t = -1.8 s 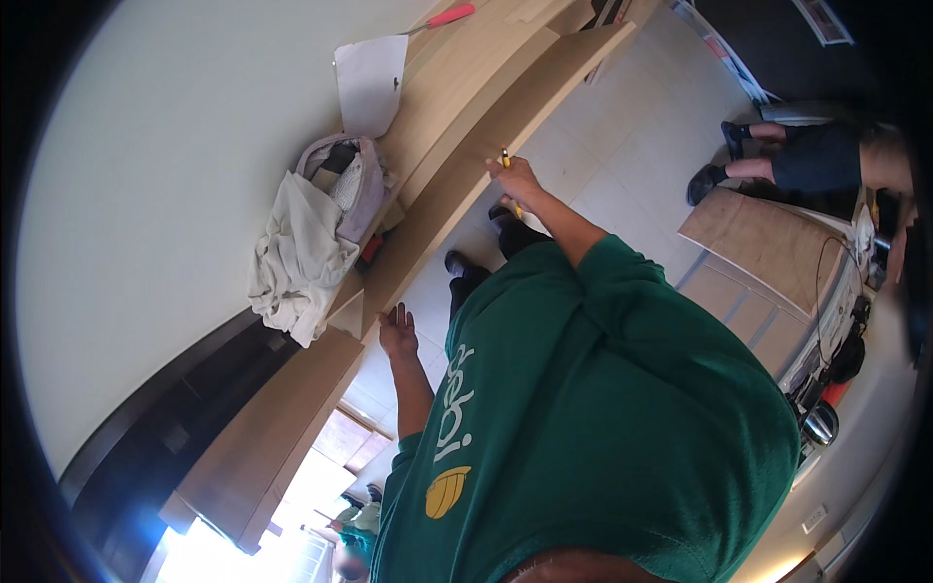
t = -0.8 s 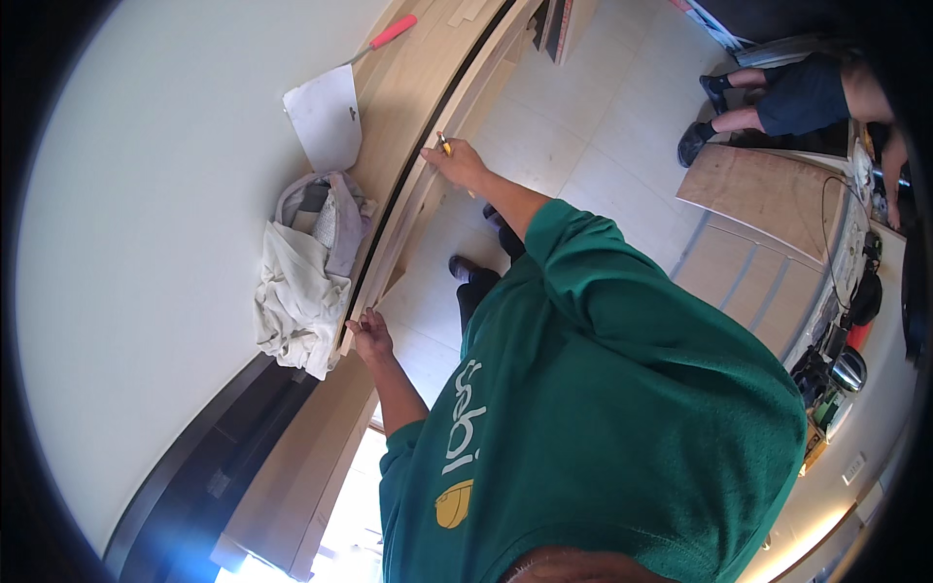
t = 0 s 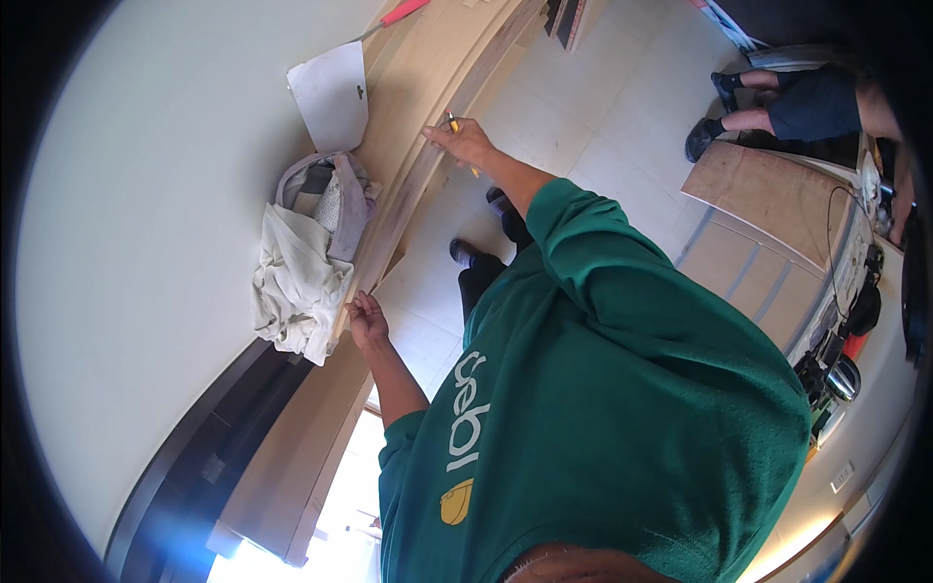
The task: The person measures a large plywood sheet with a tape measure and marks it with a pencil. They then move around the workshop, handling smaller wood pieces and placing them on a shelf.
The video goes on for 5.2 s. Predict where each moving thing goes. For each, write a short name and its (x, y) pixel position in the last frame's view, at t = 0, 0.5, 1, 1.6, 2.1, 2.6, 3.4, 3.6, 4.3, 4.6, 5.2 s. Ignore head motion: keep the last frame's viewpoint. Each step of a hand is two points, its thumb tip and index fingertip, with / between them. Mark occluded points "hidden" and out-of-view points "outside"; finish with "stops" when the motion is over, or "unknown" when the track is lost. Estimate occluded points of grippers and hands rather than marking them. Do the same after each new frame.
light wooden panel: (429, 160) (436, 150) (438, 144) (435, 153) (430, 151) (428, 145) (439, 141) (437, 141) (443, 127) stops
yellow pencil: (461, 137) (468, 129) (471, 120) (483, 113) (488, 95) (484, 88) (480, 99) (479, 99) (453, 101) (453, 106) (470, 115)
left hand: (344, 306)/(352, 303) (344, 305)/(352, 302) (344, 306)/(351, 302) (501, 334)/(492, 332) (520, 361)/(516, 360) (591, 365)/(589, 366) (627, 307)/(624, 311) (620, 306)/(616, 309) (605, 321)/(600, 323) (600, 325)/(594, 327) (594, 314)/(588, 317)
right hand: (422, 132)/(435, 141) (430, 120)/(442, 131) (435, 114)/(448, 125) (443, 108)/(455, 114) (440, 94)/(460, 93) (435, 95)/(458, 91) (434, 104)/(459, 102) (432, 101)/(456, 101) (429, 114)/(451, 118) stops

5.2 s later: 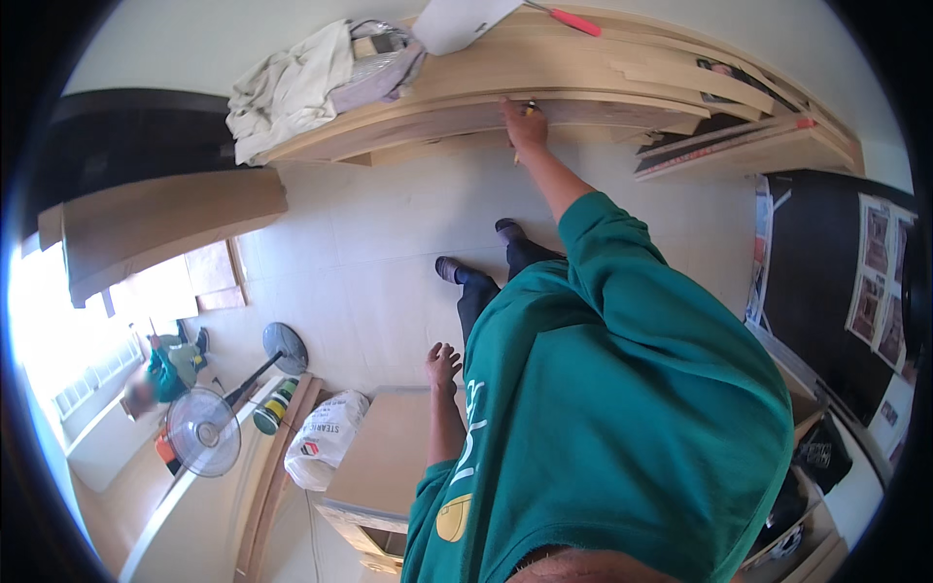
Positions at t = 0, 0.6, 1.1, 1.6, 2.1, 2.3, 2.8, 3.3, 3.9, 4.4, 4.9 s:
light wooden panel: (496, 117) (479, 134) (468, 145) (473, 182) (404, 247) (394, 244) (414, 209) (530, 235) (532, 133) (515, 118) (512, 102)
yellow pencil: (525, 128) (516, 153) (526, 172) (526, 226) (527, 287) (526, 290) (569, 159) (660, 98) (663, 144) (622, 105) (619, 80)
left hand: (446, 344)/(440, 343) (433, 308)/(430, 305) (311, 186)/(334, 198) (303, 227)/(308, 218) (312, 315)/(289, 305) (344, 334)/(298, 321) (411, 331)/(375, 320) (489, 335)/(472, 299) (438, 171)/(439, 145) (420, 120)/(417, 96) (426, 82)/(405, 62)
right hand: (501, 102)/(512, 117) (501, 119)/(514, 135) (516, 141)/(520, 149) (516, 192)/(521, 201) (518, 250)/(518, 257) (511, 258)/(509, 264) (532, 151)/(535, 135) (610, 87)/(605, 78) (624, 132)/(631, 118) (584, 94)/(596, 83) (587, 65)/(601, 58)

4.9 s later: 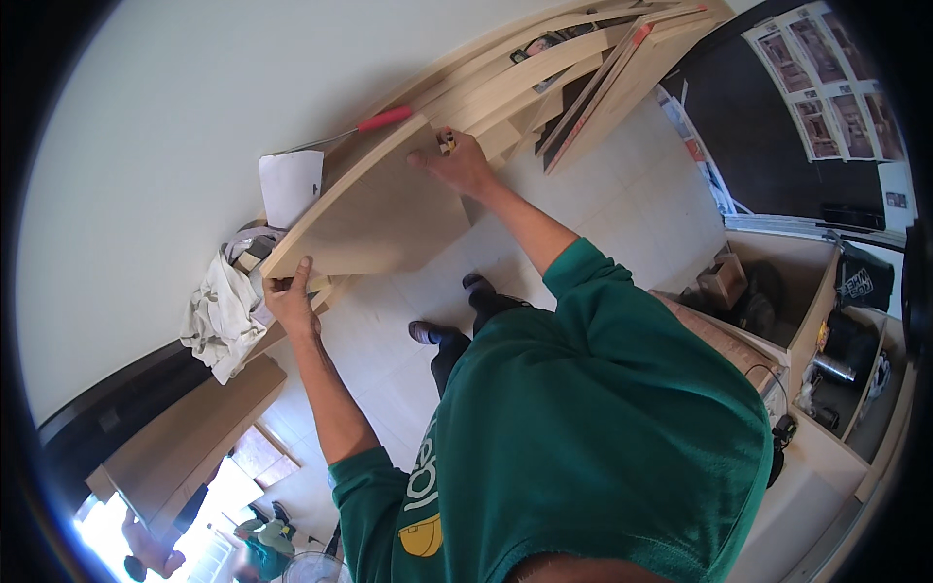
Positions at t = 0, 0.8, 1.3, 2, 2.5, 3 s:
light wooden panel: (386, 216) (405, 204) (405, 204) hidden hidden hidden
yellow pencil: (446, 147) (551, 282) (403, 311) hidden hidden hidden
left hand: (306, 262)/(283, 251) (463, 448)/(465, 447) (437, 453)/(438, 450) (386, 469)/(393, 466) (304, 472)/(304, 468) (256, 495)/(257, 490)
right hand: (410, 161)/(421, 136) (547, 288)/(559, 288) (393, 314)/(405, 312) (350, 340)/(360, 327) (254, 402)/(258, 398) (264, 426)/(269, 417)

